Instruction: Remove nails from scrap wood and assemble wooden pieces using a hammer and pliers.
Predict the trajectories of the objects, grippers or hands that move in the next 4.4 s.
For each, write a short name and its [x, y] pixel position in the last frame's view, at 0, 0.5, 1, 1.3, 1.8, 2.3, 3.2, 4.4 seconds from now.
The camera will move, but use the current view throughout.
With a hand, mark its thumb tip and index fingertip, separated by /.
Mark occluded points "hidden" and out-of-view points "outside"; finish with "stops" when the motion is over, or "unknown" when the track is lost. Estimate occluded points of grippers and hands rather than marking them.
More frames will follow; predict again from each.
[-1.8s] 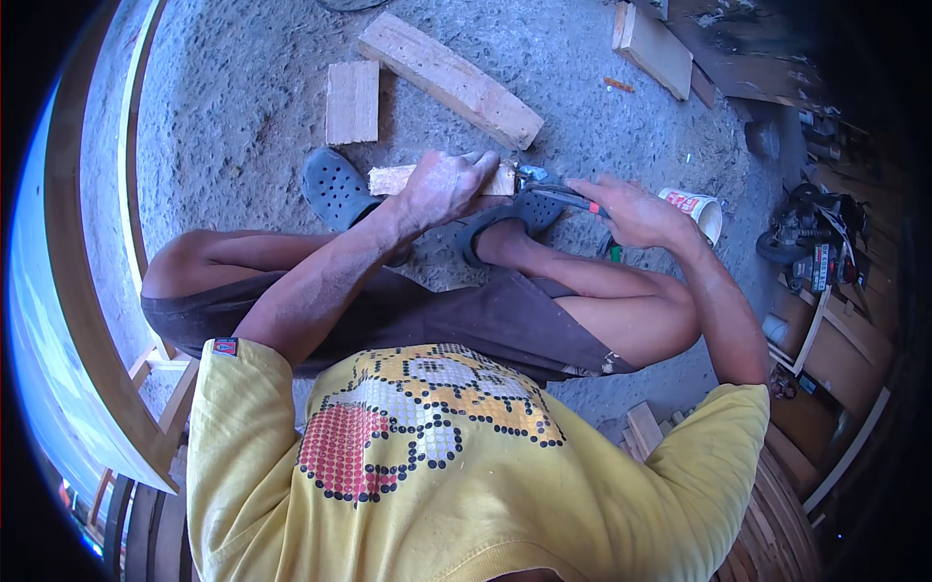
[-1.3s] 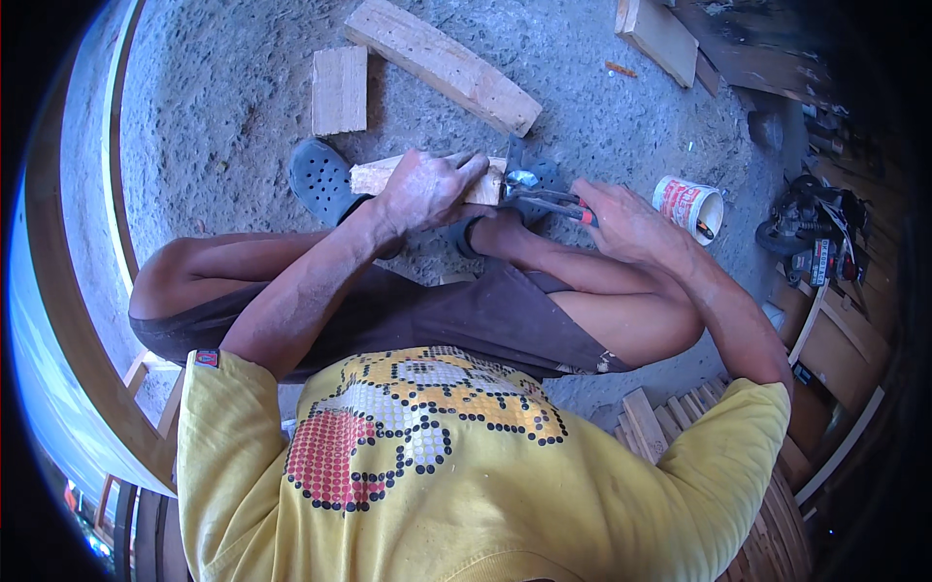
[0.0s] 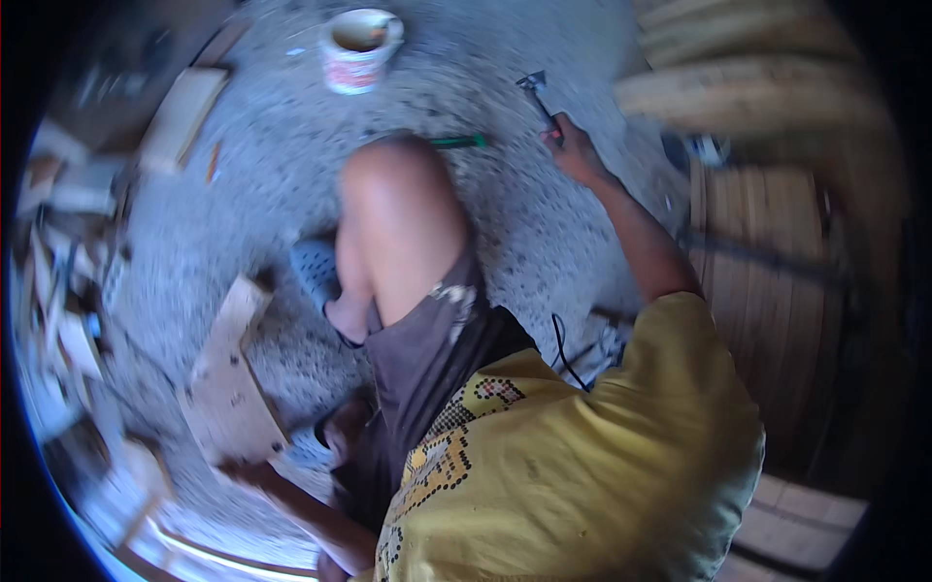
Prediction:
metal pincer pliers: [543, 111] [612, 252] [556, 258] hidden hidden hidden hidden hidden
square wooden board with dark corner holes: [233, 415] [202, 394] [221, 400] [230, 439] [288, 388] [273, 354] [273, 339] [273, 339]
small wooden block: [254, 425] [254, 425] [254, 425] [254, 425] [254, 425] [254, 425] [247, 415] [274, 392]
left hand: [219, 456]/[212, 452] [174, 440]/[183, 428] [230, 464]/[223, 431] [255, 483]/[247, 458] [322, 432]/[322, 402] [295, 337]/[301, 289] [265, 401]/[244, 445] [309, 377]/[260, 414]
right hand: [556, 136]/[566, 130] [607, 258]/[604, 258] [533, 238]/[525, 231] [485, 167]/[481, 163] [445, 110]/[441, 106] [454, 124]/[450, 120] [359, 198]/[354, 192] [341, 314]/[334, 299]

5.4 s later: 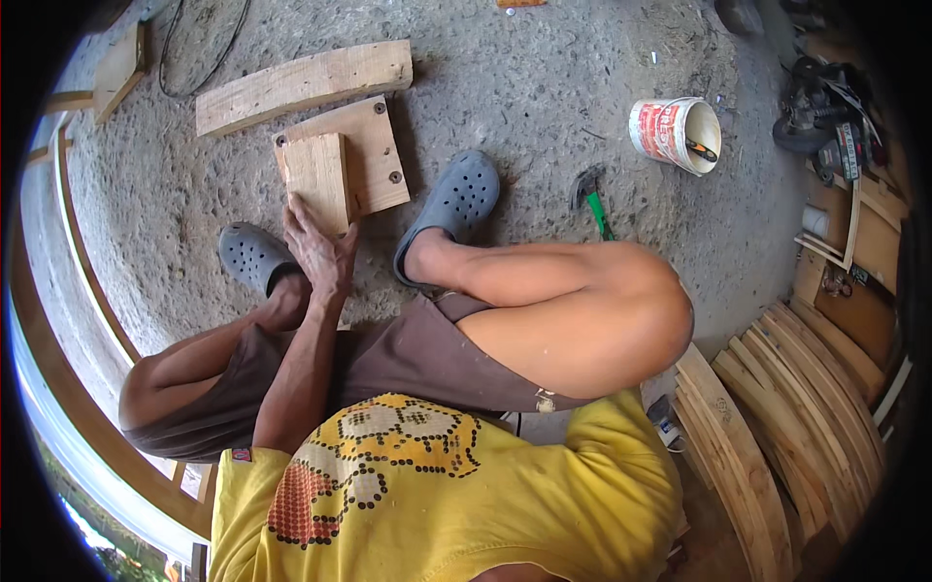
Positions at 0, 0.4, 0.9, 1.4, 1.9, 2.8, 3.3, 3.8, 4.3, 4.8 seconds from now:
small wooden block: [317, 183] [325, 179] [328, 169] [331, 168] [345, 173] [345, 168] [344, 150] [352, 163] [358, 144] [328, 149]
green-handled claw hammer: [597, 211] [597, 211] [599, 116] [277, 65] [252, 174] [234, 177] [249, 126] [258, 141] [203, 133] [385, 117]
left hand: [353, 224]/[291, 195] [358, 222]/[292, 195] [371, 210]/[304, 186] [377, 206]/[305, 186] [379, 202]/[312, 187] [379, 199]/[316, 176] [348, 171]/[311, 153] [289, 151]/[296, 157] [303, 126]/[304, 128] [378, 125]/[385, 99]
right hand: [402, 240]/[398, 220] [489, 243]/[484, 224] [667, 116]/[643, 118] unknown

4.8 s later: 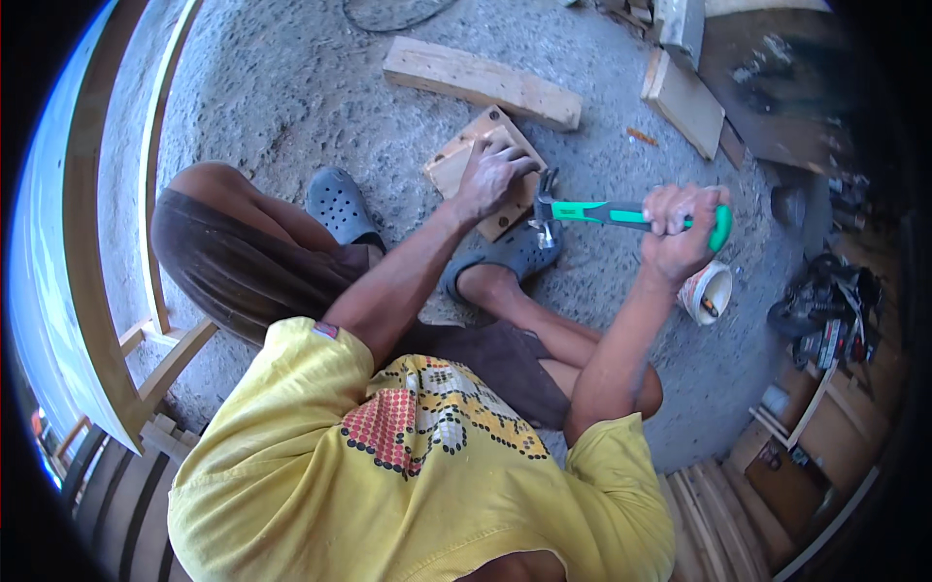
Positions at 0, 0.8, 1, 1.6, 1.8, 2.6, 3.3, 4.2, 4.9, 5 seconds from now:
square wooden board with dark corner holes: [488, 172] [488, 172] [488, 172] [466, 163] [463, 184] stops
small wooden block: [466, 167] [460, 187] [449, 198] [378, 180] [335, 158] [434, 165] [438, 168] [441, 170] [448, 178] [455, 170]
green-handled claw hammer: [619, 214] [607, 268] [585, 283] hidden hidden [585, 291] [605, 182] [303, 115] [289, 59] [352, 102]
left hand: [516, 176]/[532, 161] [491, 191]/[508, 129] [483, 189]/[499, 128] [372, 156]/[333, 116] [316, 127]/[286, 123] [433, 189]/[374, 166] [389, 154]/[381, 159] [394, 154]/[396, 162] [412, 144]/[410, 154] [409, 140]/[409, 150]
right hand: [716, 192]/[697, 212] [587, 261]/[610, 258] [570, 232]/[598, 217] [477, 148]/[485, 100] [442, 187]/[420, 162] [568, 280]/[590, 249] [656, 99]/[650, 117] [269, 89]/[299, 91] [346, 81]/[366, 67] [390, 136]/[407, 125]

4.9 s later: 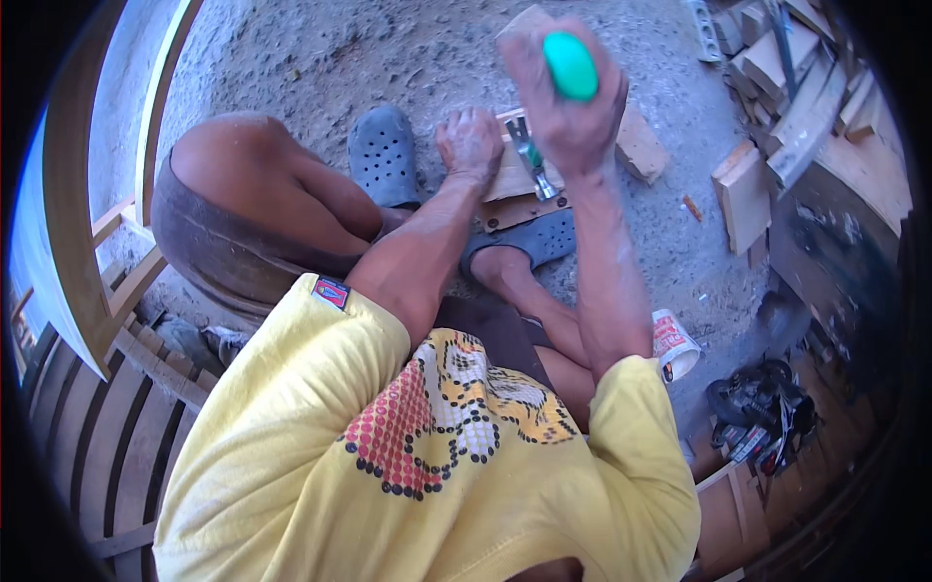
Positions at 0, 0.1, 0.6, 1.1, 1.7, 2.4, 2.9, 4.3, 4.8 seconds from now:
square wooden board with dark corner holes: [517, 201] [517, 201] [517, 201] [517, 201] [524, 160] [593, 203] [699, 267] [755, 209] [755, 209]
small wooden block: [510, 167] [521, 163] [523, 148] [524, 161] [545, 176] [613, 274] stops
green-handled claw hammer: [546, 116] [554, 187] [637, 274] [625, 250] [575, 305] stops
long wooden beam: [619, 119] [619, 119] [619, 119] [619, 119] [619, 119] [619, 119] [619, 119] [632, 26] [626, 119]
left hand: [490, 117]/[481, 123] [490, 111]/[482, 119] [499, 106]/[480, 106] [528, 165]/[481, 98] [539, 158]/[494, 129] [604, 177]/[561, 184] [596, 137]/[583, 137] outside outside
right hand: [498, 67]/[528, 62] [530, 183]/[549, 175] [645, 214]/[647, 242] [608, 253]/[616, 260] [541, 183]/[589, 194] [603, 254]/[607, 237] [698, 295]/[690, 286] [555, 103]/[595, 60] [523, 67]/[587, 64]

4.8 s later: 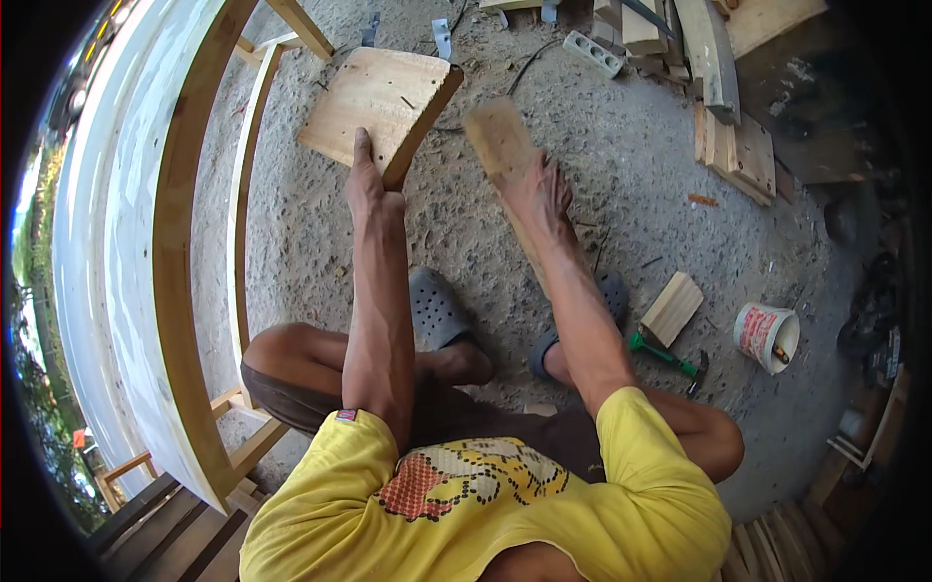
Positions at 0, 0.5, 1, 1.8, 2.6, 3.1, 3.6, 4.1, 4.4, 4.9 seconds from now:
green-handled claw hammer: [668, 358] [668, 358] [661, 350] [687, 358] [755, 329] [739, 287] [631, 272] [621, 275] [647, 283] [651, 247]
long wooden beam: [521, 182] [526, 251] stops
square wooden board with nails and metal straps: [379, 112] [468, 201] [587, 245] [559, 222] [525, 204] [527, 206] [529, 205] [543, 205] [535, 206] [532, 207]
left hand: [360, 130]/[372, 136] [466, 208]/[475, 217] [518, 197]/[499, 193] [530, 182]/[504, 193] [501, 189]/[470, 209] [506, 200]/[479, 204] [513, 191]/[479, 203] [519, 198]/[495, 189] [519, 195]/[484, 203] [517, 220]/[500, 226]
right hand: [491, 190]/[534, 156] [571, 241]/[601, 219] [681, 328]/[680, 343] [694, 345]/[691, 348] [679, 309]/[716, 290] [690, 303]/[714, 279] [622, 288]/[642, 260] [611, 283]/[629, 262] [634, 297]/[653, 274] [579, 269]/[615, 223]

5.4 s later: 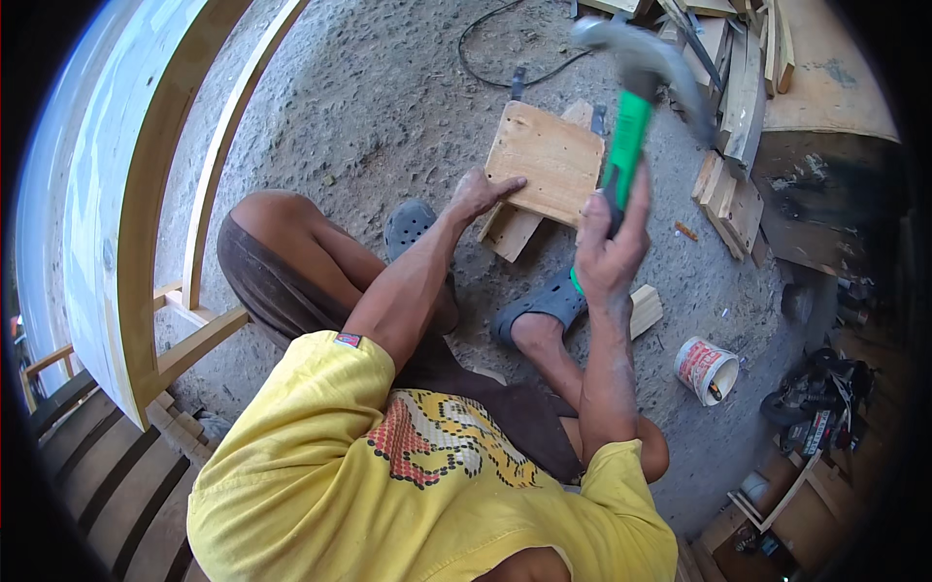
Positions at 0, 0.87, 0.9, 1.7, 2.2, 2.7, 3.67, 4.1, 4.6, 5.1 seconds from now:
metal pincer pliers: hidden hidden hidden hidden hidden hidden [494, 471] [494, 471] [477, 468] [628, 460]
green-handled claw hammer: [622, 157] [536, 205] [539, 204] [741, 289] [680, 304] [641, 368] [687, 383] stops
square wooden board with nails and metal straps: [545, 164] [552, 164] [554, 166] [546, 167] [547, 166] [562, 174] [445, 174] [409, 138] [431, 157] [433, 130]
left hand: [521, 181]/[495, 186] [529, 182]/[503, 185] [530, 183]/[501, 183] [528, 146]/[492, 150] [532, 138]/[491, 124] [567, 132]/[541, 118] [449, 163]/[451, 128] [395, 141]/[386, 106] [444, 152]/[440, 116] [426, 134]/[438, 97]
right hand: [593, 202]/[629, 164] [547, 230]/[562, 196] [548, 235]/[563, 201] [649, 273]/[680, 260] [642, 312]/[665, 304] [638, 347]/[648, 360] [640, 381]/[645, 377] [558, 436]/[566, 442] [487, 463]/[500, 462] [614, 456]/[620, 458]

